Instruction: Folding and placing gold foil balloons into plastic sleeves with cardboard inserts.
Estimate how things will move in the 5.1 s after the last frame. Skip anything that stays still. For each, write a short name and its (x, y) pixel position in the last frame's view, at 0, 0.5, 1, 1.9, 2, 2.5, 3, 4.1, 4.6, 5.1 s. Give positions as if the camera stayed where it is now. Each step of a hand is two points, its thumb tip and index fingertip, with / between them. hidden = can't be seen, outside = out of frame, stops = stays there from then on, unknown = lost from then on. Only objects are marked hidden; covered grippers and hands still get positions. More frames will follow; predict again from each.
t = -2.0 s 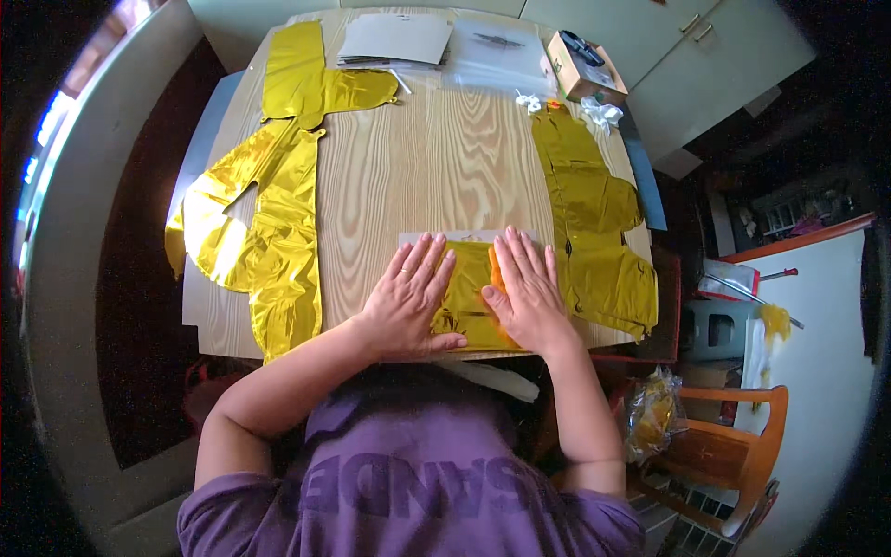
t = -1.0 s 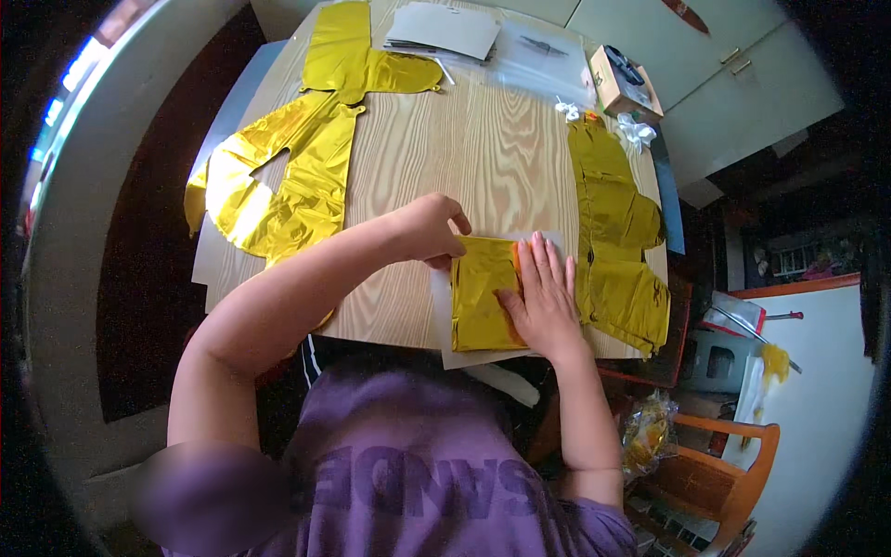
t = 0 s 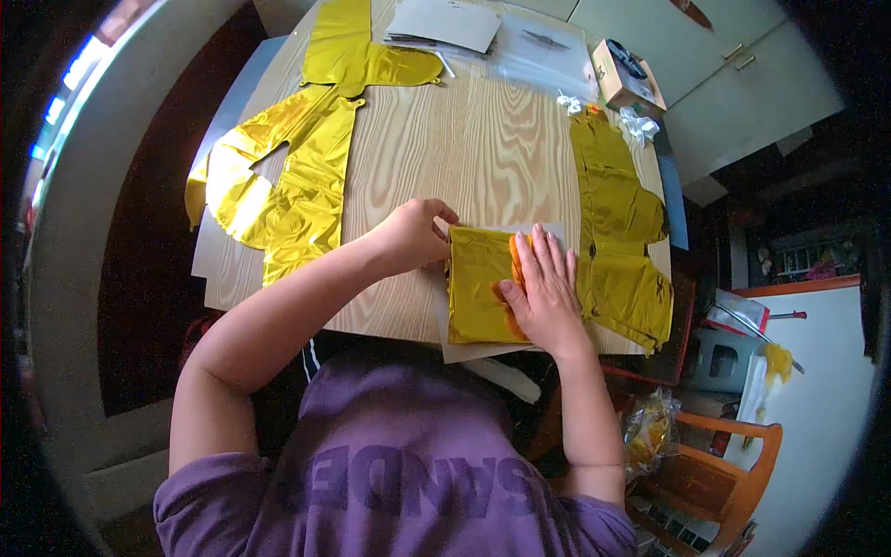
folded gold foil balloon: (497, 285) (497, 288) (499, 294) (493, 296) (491, 296) (491, 297) (476, 275) (485, 280) stops
cardboard insert: (500, 287) (500, 287) (501, 292) (503, 292) (503, 292) (493, 292) (480, 268) (485, 277) stops
clear plastic sleeve with warning text: (540, 53) (540, 53) (540, 53) (540, 53) (540, 53) (540, 53) (540, 53) (523, 23) (478, 158) (456, 144)
left hand: (450, 252)/(455, 227) (456, 251)/(451, 236) (463, 275)/(464, 256) (438, 304)/(451, 276) (446, 304)/(452, 267) (498, 339)/(472, 265) (476, 305)/(458, 229) (473, 264)/(467, 198) (430, 175)/(449, 145) (434, 168)/(426, 154)

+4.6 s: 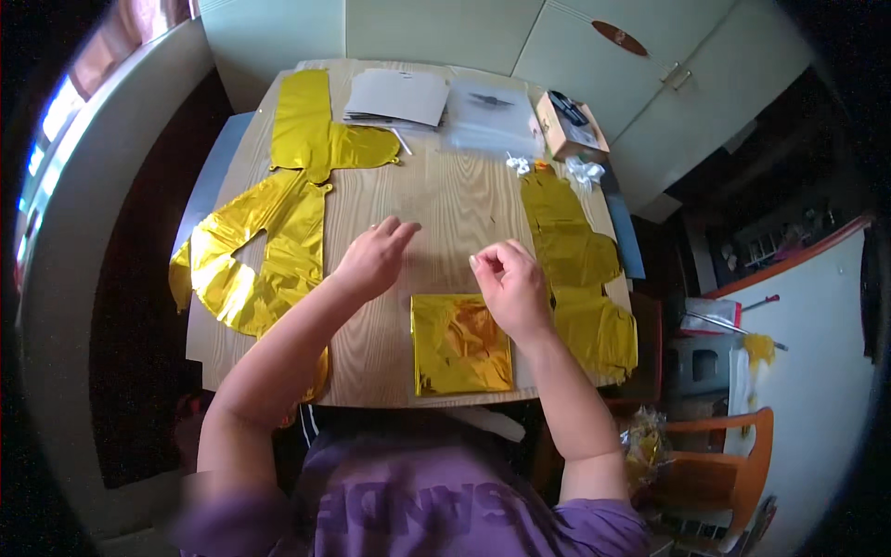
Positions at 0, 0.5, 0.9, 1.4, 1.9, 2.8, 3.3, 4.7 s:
folded gold foil balloon: (461, 344) (461, 344) (461, 344) (461, 344) (441, 377) (493, 404) (457, 392) (425, 394)
cardboard insert: (462, 341) (462, 341) (462, 341) (462, 341) (448, 372) (504, 395) (465, 386) (435, 386)
clear plastic sleeve with warning text: (443, 237) (421, 222) (419, 227) (425, 225) (423, 237) (417, 252) (409, 282) (412, 301)
left hand: (400, 254)/(415, 225) (403, 246)/(394, 232) (397, 236)/(393, 234) (400, 241)/(400, 233) (396, 249)/(396, 246) (405, 297)/(405, 294) (411, 337)/(413, 331) (418, 396)/(433, 377)
right hand: (474, 260)/(484, 260) (440, 271)/(439, 248) (430, 281)/(428, 266) (439, 267)/(434, 237) (447, 341)/(456, 315) (520, 432)/(517, 428) (488, 415)/(484, 393) (435, 425)/(432, 407)

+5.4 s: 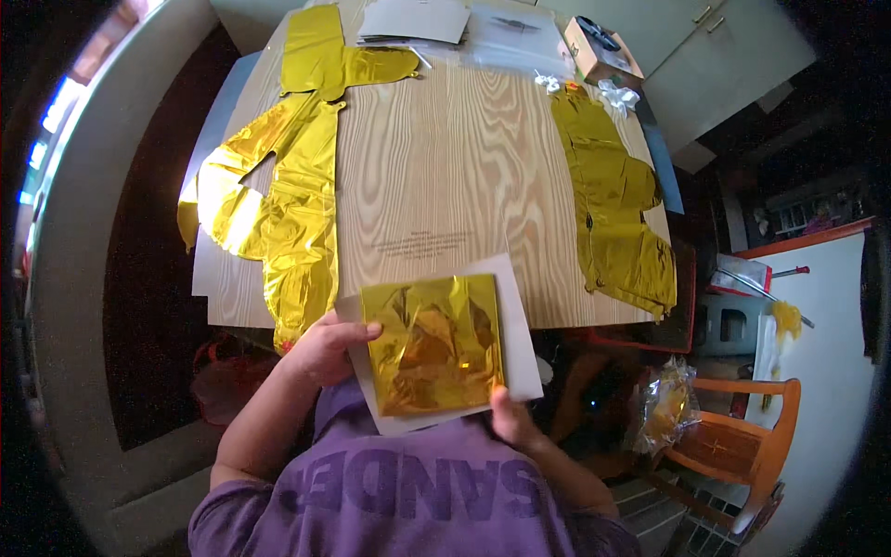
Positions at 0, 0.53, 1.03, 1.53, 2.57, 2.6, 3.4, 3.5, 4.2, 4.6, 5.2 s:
folded gold foil balloon: (434, 344) (448, 371) (450, 377) (457, 313) (452, 326) (452, 324) (453, 295) (451, 295) (468, 282) (448, 297) (456, 292)
cardboard insert: (443, 344) (451, 374) (459, 374) (455, 329) (450, 338) (450, 336) (450, 305) (448, 303) (467, 292) (449, 301) (455, 295)
clear plastic sleeve with warning text: (420, 244) (466, 274) (463, 349) (457, 315) (450, 324) (450, 323) (449, 298) (447, 297) (467, 285) (449, 298) (454, 291)
left hand: (377, 323)/(397, 303) (381, 301)/(416, 315) (363, 383)/(384, 393) (398, 389)/(404, 352) (406, 406)/(384, 342) (407, 404)/(385, 343) (409, 376)/(405, 355) (411, 374)/(411, 356) (433, 304)/(407, 281) (452, 248)/(428, 235) (412, 339)/(408, 319)
right hand: (488, 387)/(473, 364) (540, 325)/(518, 320) (519, 404)/(505, 399) (498, 389)/(501, 350) (486, 420)/(503, 362) (487, 418)/(502, 364) (497, 376)/(491, 364) (499, 372)/(493, 362) (471, 359)/(457, 353) (454, 366)/(444, 356) (460, 363)/(452, 351)

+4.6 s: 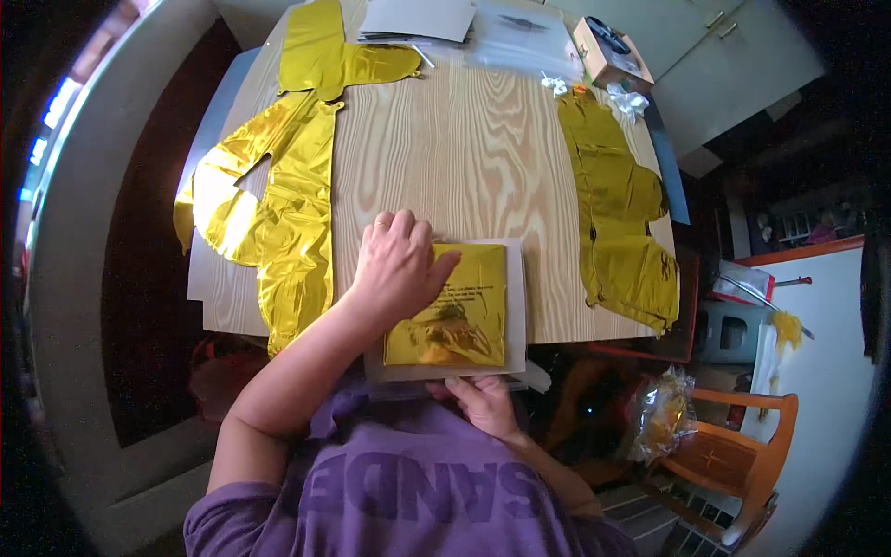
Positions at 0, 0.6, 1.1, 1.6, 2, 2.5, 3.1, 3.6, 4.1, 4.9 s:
folded gold foil balloon: (445, 306) (454, 300) (458, 300) (460, 308) (457, 309) (450, 310) (456, 315) (449, 309) (455, 294) (451, 255)
cardboard insert: (445, 311) (453, 303) (455, 303) (457, 310) (454, 312) (450, 312) (454, 315) (449, 308) (452, 291) (450, 252)
clear plastic sleeve with warning text: (445, 308) (451, 300) (454, 300) (456, 308) (454, 309) (450, 309) (455, 312) (448, 308) (452, 294) (449, 257)
left hand: (450, 258)/(426, 244) (406, 352)/(403, 332) (474, 294)/(466, 237) (472, 301)/(468, 238) (472, 304)/(465, 236) (443, 230)/(433, 217) (452, 248)/(442, 246) (441, 211)/(446, 199) (405, 378)/(402, 328) (423, 321)/(442, 263)
right hand: (450, 377)/(440, 365) (455, 373)/(448, 360) (450, 382)/(443, 367) (457, 381)/(448, 366) (458, 381)/(450, 361) (461, 382)/(451, 368) (465, 381)/(452, 373) (471, 374)/(460, 367) (496, 373)/(489, 371) (510, 322)/(521, 285)

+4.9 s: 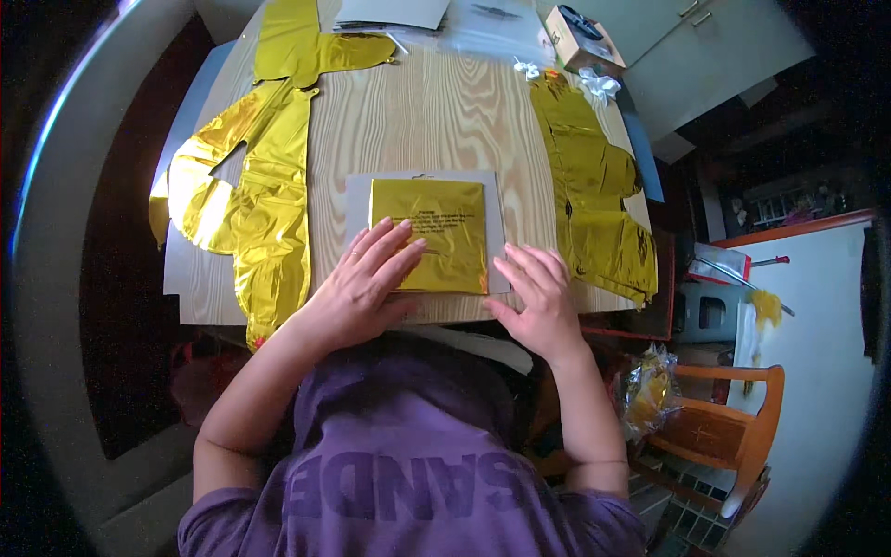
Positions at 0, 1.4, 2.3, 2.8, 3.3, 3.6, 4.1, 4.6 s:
thin white straw: (398, 43) (412, 72) (475, 296) (484, 269) stops
left hand: (404, 303)/(421, 242) (425, 310)/(432, 286) (417, 292)/(416, 280) (420, 301)/(416, 288) (432, 316)/(440, 303) (448, 320)/(476, 305) stops
right hand: (491, 300)/(501, 261) (419, 84)/(429, 82) (498, 323)/(491, 314) (495, 312)/(492, 271) (503, 323)/(507, 299) (508, 323)/(510, 317) (504, 323)/(508, 317) (504, 338)/(511, 326)

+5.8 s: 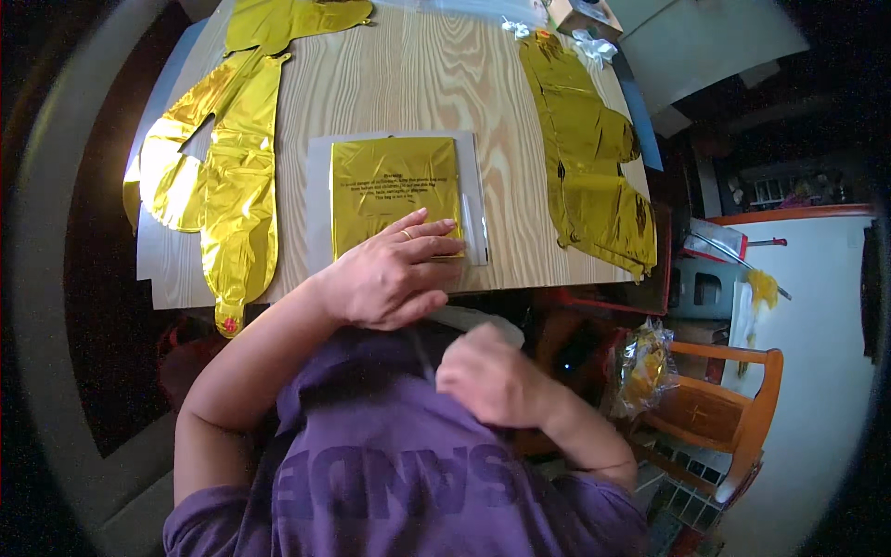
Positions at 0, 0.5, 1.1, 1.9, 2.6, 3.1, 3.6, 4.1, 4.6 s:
folded gold foil balloon: (395, 198) (395, 198) (395, 198) (395, 198) (412, 219) (415, 209) (384, 242) (555, 343) hidden
cardboard insert: (395, 198) (395, 198) (395, 198) (395, 198) (411, 220) (414, 209) (384, 242) (551, 338) (641, 249)
clear plastic sleeve with warning text: (395, 201) (393, 212) (393, 212) (393, 212) (412, 222) (415, 211) (384, 243) (543, 334) (640, 249)
thin adhesive backing strip: (425, 355) (355, 318) hidden hidden hidden hidden hidden hidden hidden
left hand: (438, 303)/(455, 273) (339, 345)/(342, 327) (222, 271)/(222, 274) (263, 356)/(253, 357) (337, 301)/(337, 279) (339, 286)/(344, 235) (365, 316)/(391, 275) (449, 385)/(499, 379) (370, 321)/(394, 305)
right hand: (447, 389)/(450, 386) (459, 271)/(467, 266) (460, 276)/(470, 272) (482, 312)/(472, 263) (479, 294)/(486, 283) (478, 273)/(486, 236) (539, 292)/(545, 283) (568, 312)/(557, 290) (647, 270)/(643, 260)

